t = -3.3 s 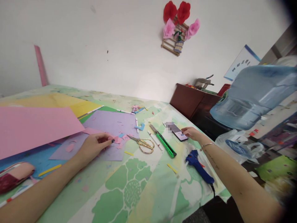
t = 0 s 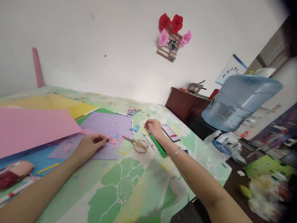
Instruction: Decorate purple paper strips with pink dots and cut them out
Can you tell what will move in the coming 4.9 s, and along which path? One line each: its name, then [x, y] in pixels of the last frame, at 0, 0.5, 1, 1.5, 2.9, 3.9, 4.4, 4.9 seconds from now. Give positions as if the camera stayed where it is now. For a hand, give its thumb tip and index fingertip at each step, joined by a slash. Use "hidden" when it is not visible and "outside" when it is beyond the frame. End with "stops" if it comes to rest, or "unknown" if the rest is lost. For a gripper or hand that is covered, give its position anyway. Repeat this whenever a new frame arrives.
long pink paper strip: [94, 133] [107, 138] [90, 133] [90, 134] [109, 138] [103, 138] [97, 136] [91, 133]
left hand: [110, 140]/[108, 141] [108, 139]/[106, 136] [112, 143]/[109, 143] [109, 147]/[107, 149] [101, 138]/[98, 137] [105, 141]/[105, 139] [105, 140]/[105, 140] [110, 147]/[110, 142]
right hand: [149, 124]/[145, 128] [120, 139]/[114, 139] [113, 142]/[114, 145] [112, 144]/[113, 146] [119, 147]/[117, 146] [107, 142]/[105, 142] [109, 141]/[108, 142] [107, 142]/[108, 145]

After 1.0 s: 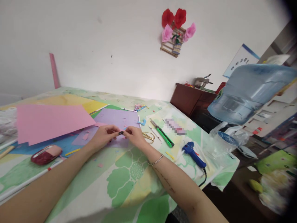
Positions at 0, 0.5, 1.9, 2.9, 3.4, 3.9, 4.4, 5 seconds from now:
blue paper tube with yellow stripes: [142, 108] [142, 108] [142, 108] [142, 108] [142, 108] [142, 108] [140, 108] [144, 102]
long pink paper strip: [103, 125] [103, 126] [119, 131] [114, 131] [109, 128] [104, 125] stops
small pink paper piece: hidden hidden hidden hidden [119, 134] [120, 134] [116, 128] [112, 122]
left hand: [123, 132]/[121, 133] [121, 135]/[120, 137] [113, 129]/[110, 129] [116, 132]/[116, 130] [116, 131]/[117, 131] [121, 136]/[121, 133] [118, 128]/[117, 128] [114, 123]/[113, 123]
right hand: [123, 132]/[124, 136] [123, 134]/[124, 136] [128, 138]/[127, 136] [118, 133]/[117, 133] [120, 131]/[119, 133] [119, 132]/[120, 135] [136, 107]/[138, 106] [141, 105]/[143, 104]

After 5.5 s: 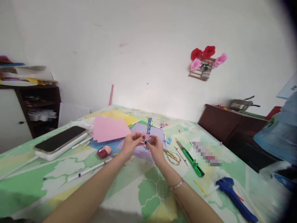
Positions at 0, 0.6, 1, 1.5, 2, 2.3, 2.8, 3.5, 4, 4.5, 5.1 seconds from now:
blue paper tube with yellow stripes: [148, 133] [148, 134] [147, 136] [148, 135] [148, 135] [148, 137] [145, 138] [148, 142] stops
blue hot glue gun: [232, 195] [232, 195] [232, 195] [232, 195] [232, 195] [233, 194] [233, 190] [167, 171] stops
small pink paper piece: [144, 136] [147, 138] [147, 138] [147, 138] [148, 138] [147, 141] [142, 142] [145, 148] stops
left hand: [144, 135]/[145, 136] [147, 138]/[146, 140] [146, 137]/[145, 139] [146, 138]/[145, 139] [148, 139]/[145, 137] [149, 142]/[146, 138] [147, 144]/[146, 137] [151, 150]/[149, 143] stops
right hand: [147, 141]/[150, 137] [145, 146]/[149, 143] [144, 147]/[148, 146] [144, 146]/[147, 143] [211, 183]/[215, 182] [236, 205]/[245, 204] [239, 201]/[240, 194] [161, 181]/[161, 185] [161, 179]/[162, 187] [160, 179]/[162, 187] [162, 182]/[161, 183]

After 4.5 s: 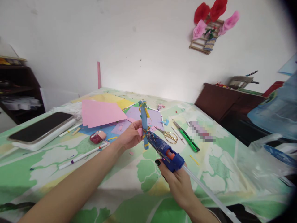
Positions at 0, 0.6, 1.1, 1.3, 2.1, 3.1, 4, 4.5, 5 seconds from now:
blue paper tube with yellow stripes: [144, 125] [144, 124] [145, 124] [146, 123] [143, 121] [144, 122] [154, 125] [154, 127] [154, 129]
blue hot glue gun: [166, 152] [166, 153] [170, 155] [176, 157] [224, 168] hidden [227, 166] stops
small pink paper piece: [140, 131] [140, 131] [140, 129] [142, 126] hidden [143, 127] [152, 128] [153, 129] [153, 130]
left hand: [146, 132]/[147, 125] [146, 131]/[147, 125] [144, 130]/[146, 124] [144, 128]/[145, 122] [142, 126]/[143, 121] [143, 127]/[144, 122] [152, 130]/[149, 126] [153, 133]/[150, 128] [154, 133]/[151, 126]
right hand: [158, 160]/[160, 167] [160, 163]/[158, 163] [162, 163]/[161, 158] [168, 163]/[167, 159] [224, 175]/[228, 173] unknown

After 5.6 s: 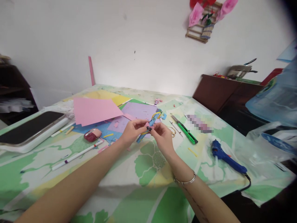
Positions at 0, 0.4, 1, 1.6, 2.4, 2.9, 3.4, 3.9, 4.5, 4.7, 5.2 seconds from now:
blue paper tube with yellow stripes: [150, 126] [152, 125] [155, 122] [158, 121] [158, 121] [156, 118] [151, 117] [153, 118] [144, 122] [144, 122] [153, 116]
small pink paper piece: [148, 125] [149, 125] [150, 125] [153, 125] [153, 125] [155, 123] hidden hidden hidden hidden hidden
left hand: [152, 127]/[150, 123] [152, 126]/[150, 123] [150, 131]/[150, 123] [152, 129]/[152, 123] [151, 129]/[152, 122] [149, 128]/[147, 117] [148, 127]/[146, 117] [148, 123]/[146, 116] [141, 117]/[140, 118] [141, 118]/[141, 119] [135, 116]/[134, 115]
right hand: [150, 128]/[152, 130] [150, 128]/[153, 130] [152, 127]/[155, 129] [153, 126]/[154, 129] [154, 126]/[154, 128] [161, 125]/[159, 127] [144, 136]/[144, 132] [148, 135]/[147, 134] [145, 139]/[145, 139] [145, 140]/[144, 139] [147, 132]/[149, 133]

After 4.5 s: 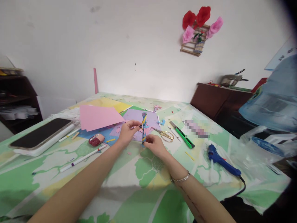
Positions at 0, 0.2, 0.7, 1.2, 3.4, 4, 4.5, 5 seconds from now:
blue paper tube with yellow stripes: [144, 128] [144, 128] [152, 122] [157, 122] [163, 108] stops
large pink paper sheet: [100, 117] [100, 117] [100, 117] [100, 117] [99, 112] [128, 122] [146, 134] [145, 134]
left hand: [141, 123]/[140, 124] [141, 124]/[141, 124] [136, 122]/[135, 121] [142, 140]/[143, 135] [116, 126]/[112, 127] [132, 139]/[132, 135] [133, 134]/[132, 129] [113, 119]/[111, 116]
right hand: [144, 144]/[144, 143] [144, 144]/[144, 144] [147, 137]/[148, 137] [151, 133]/[152, 133] [162, 110]/[163, 110] [155, 121]/[152, 125] [153, 134]/[154, 128] [153, 132]/[154, 126]

